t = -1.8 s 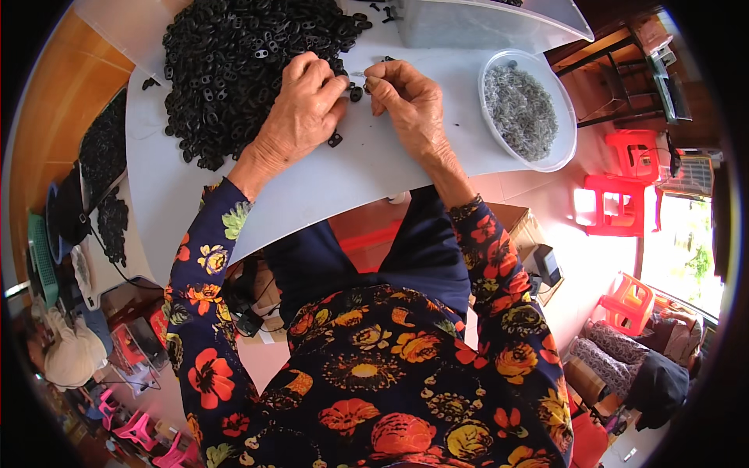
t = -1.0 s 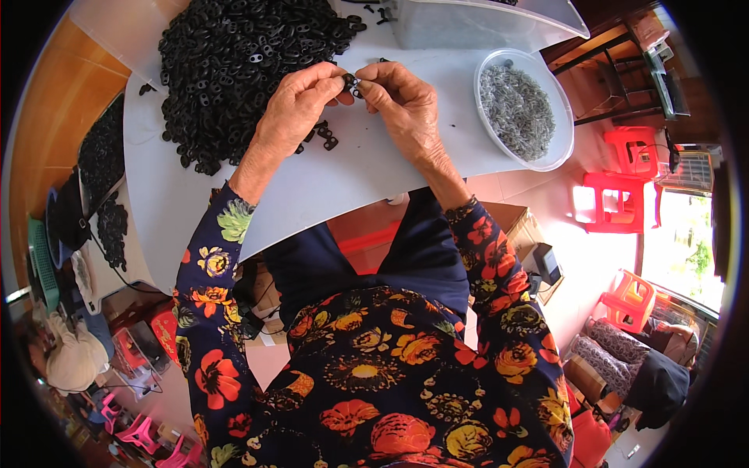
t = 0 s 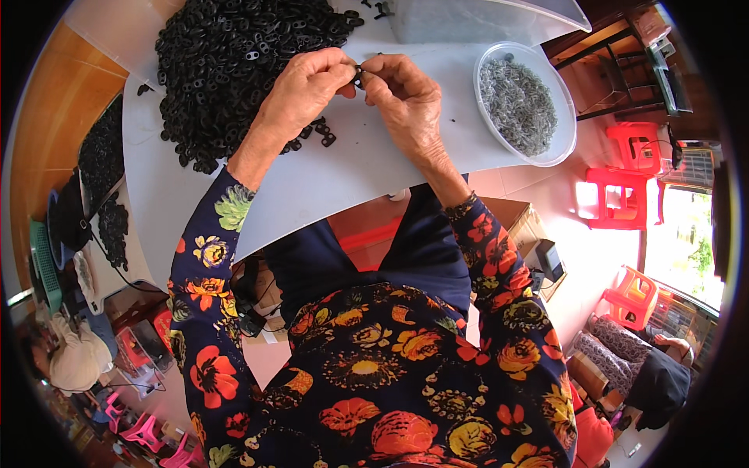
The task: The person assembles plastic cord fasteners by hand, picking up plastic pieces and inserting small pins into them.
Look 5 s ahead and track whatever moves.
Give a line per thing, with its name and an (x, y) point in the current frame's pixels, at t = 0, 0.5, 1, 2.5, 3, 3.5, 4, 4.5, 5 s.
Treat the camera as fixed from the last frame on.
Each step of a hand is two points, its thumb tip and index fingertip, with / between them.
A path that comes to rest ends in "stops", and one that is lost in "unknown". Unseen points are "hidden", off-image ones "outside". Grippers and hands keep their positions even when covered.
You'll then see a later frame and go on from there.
black oval two-hole fastener shell: (356, 73) (358, 70) (357, 72) (354, 87) (356, 89) (355, 91) (360, 89) hidden hidden
left hand: (351, 63)/(354, 77) (355, 60)/(356, 76) (347, 67)/(346, 81) (348, 77)/(341, 89) (348, 81)/(342, 95) (348, 81)/(349, 91) (351, 79)/(351, 87) (275, 53)/(289, 87) (278, 52)/(293, 90)
right hand: (368, 79)/(366, 72) (371, 74)/(371, 61) (364, 83)/(362, 62) (343, 100)/(357, 81) (347, 100)/(360, 86) (344, 104)/(359, 88) (348, 102)/(361, 89) outside (344, 62)/(338, 60)

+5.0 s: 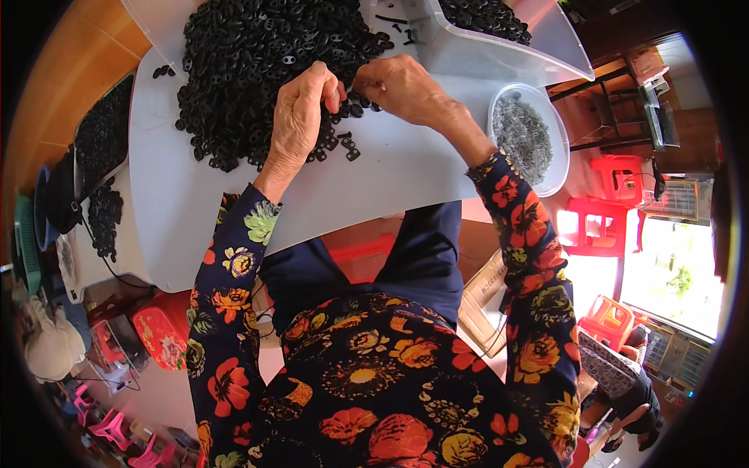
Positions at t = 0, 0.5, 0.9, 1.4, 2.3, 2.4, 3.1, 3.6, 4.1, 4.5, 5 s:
small black plastic fastener insert: hidden hidden (375, 108) (375, 108) (375, 108) (375, 108) (389, 110) (393, 117) stops
left hand: (319, 61)/(324, 101) (319, 61)/(325, 101) (331, 66)/(333, 104) (335, 72)/(336, 104) (365, 107)/(377, 97) (368, 107)/(380, 98) (394, 113)/(393, 116) (395, 114)/(402, 122) (396, 118)/(391, 124) stops
right hand: (370, 81)/(363, 78) (369, 97)/(363, 91) (383, 78)/(381, 78) (391, 93)/(393, 92) (408, 115)/(404, 111) (409, 113)/(406, 110) (413, 111)/(411, 107) (410, 113)/(406, 109) (408, 116)/(402, 111) (410, 112)/(405, 107) (411, 111)/(409, 105)

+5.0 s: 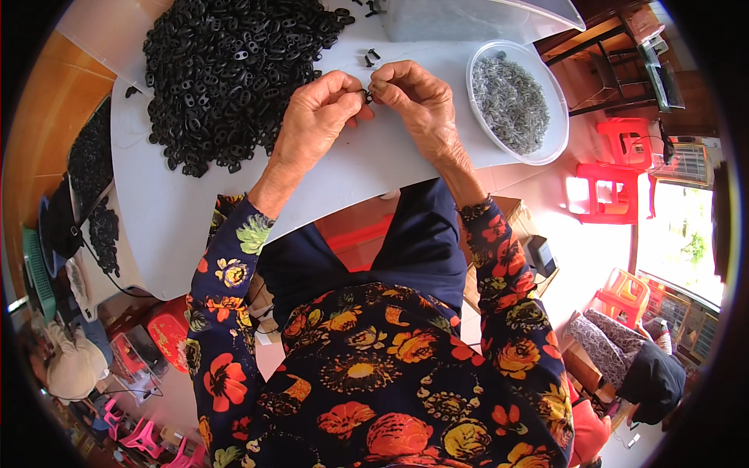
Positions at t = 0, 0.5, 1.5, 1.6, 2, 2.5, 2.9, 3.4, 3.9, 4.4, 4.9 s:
small black plastic fastener insert: (367, 96) (371, 96) (370, 102) (373, 102) (371, 98) (373, 78) (374, 84) (371, 87) (368, 82) (396, 70) (346, 154)
left hand: (359, 96)/(365, 99) (362, 97)/(367, 96) (365, 102)/(368, 98) (363, 101)/(365, 97) (362, 100)/(366, 97) (302, 64)/(308, 60) (322, 83)/(331, 65) (330, 78)/(341, 63) (358, 79)/(364, 86) (312, 47)/(317, 45) (324, 63)/(325, 62)
right hand: (379, 85)/(376, 79) (380, 84)/(378, 74) (370, 88)/(372, 91) (372, 85)/(373, 90) (372, 84)/(372, 90) (377, 79)/(377, 78) (375, 83)/(373, 81) (372, 83)/(371, 83) (378, 79)/(373, 77) (406, 63)/(396, 66) (358, 156)/(359, 147)

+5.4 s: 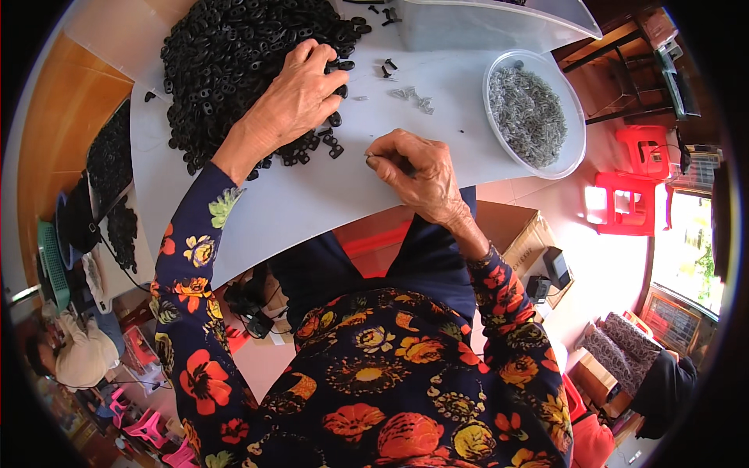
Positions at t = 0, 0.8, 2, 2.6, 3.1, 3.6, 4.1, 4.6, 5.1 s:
small black plastic fastener insert: (370, 159) (381, 133) (379, 97) (386, 91) (370, 103) stops
black oval two-hole fastener shell: hidden (356, 88) (364, 94) (372, 91) (369, 85) (373, 92) (371, 88) (370, 93) (370, 98)
left hand: (330, 95)/(338, 79) (350, 91)/(352, 80) (365, 93)/(374, 92) (365, 97)/(367, 89) (356, 82)/(367, 88) (365, 89)/(366, 104) (364, 87)/(361, 96) (363, 94)/(358, 99) (359, 95)/(356, 105)
right hand: (373, 162)/(377, 155) (386, 133)/(382, 130) (384, 99)/(375, 90) (395, 90)/(379, 84) (380, 102)/(382, 91) (380, 105)/(386, 88) (377, 105)/(383, 85) (381, 108)/(380, 81) (373, 110)/(372, 87)

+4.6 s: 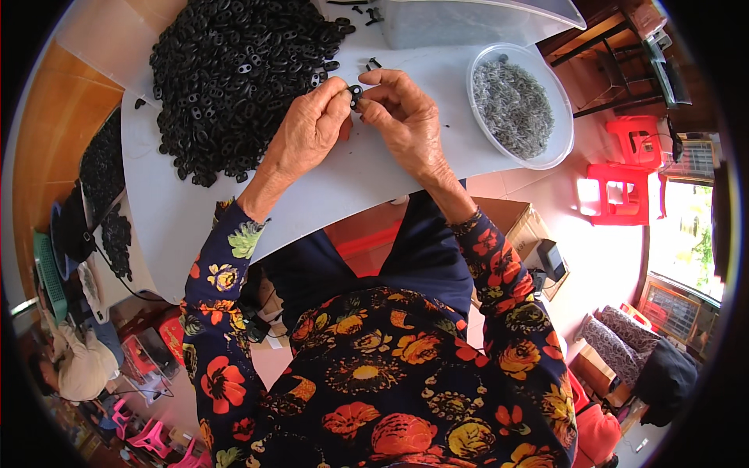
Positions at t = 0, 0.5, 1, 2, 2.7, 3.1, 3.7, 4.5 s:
black oval two-hole fastener shell: (355, 92) (354, 97) (353, 93) (353, 109) (357, 114) (357, 108) (353, 100) (350, 100)
left hand: (347, 93)/(342, 99) (343, 94)/(341, 105) (346, 93)/(345, 100) (343, 100)/(338, 115) (346, 108)/(343, 117) (346, 103)/(343, 115) (345, 97)/(340, 105) (342, 94)/(340, 108)
right hand: (366, 106)/(364, 80) (358, 109)/(356, 87) (363, 106)/(362, 81) (348, 125)/(356, 102) (352, 127)/(361, 109) (352, 125)/(359, 105) (366, 101)/(351, 95) (358, 108)/(349, 93)

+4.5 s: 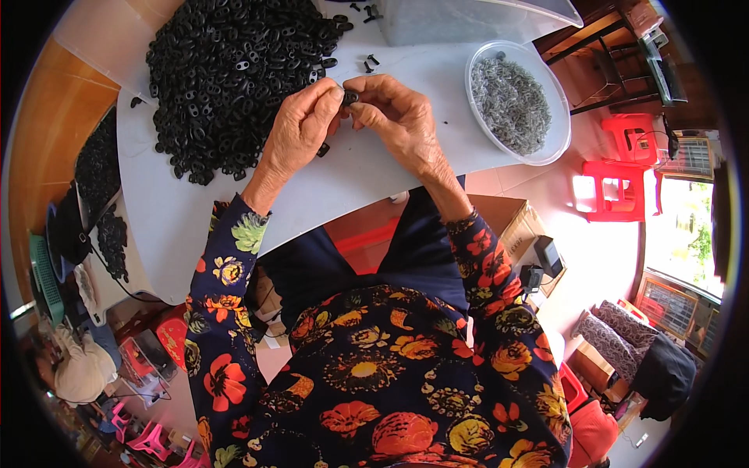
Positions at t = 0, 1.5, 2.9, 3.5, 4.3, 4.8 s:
left hand: (342, 90)/(340, 105) (295, 56)/(306, 86) (306, 63)/(315, 94) (289, 59)/(303, 84) (287, 54)/(301, 79) (294, 57)/(305, 75)
right hand: (358, 104)/(349, 89) (343, 65)/(340, 58) (355, 64)/(347, 59) (341, 74)/(340, 62) (323, 78)/(325, 72) (327, 75)/(325, 68)

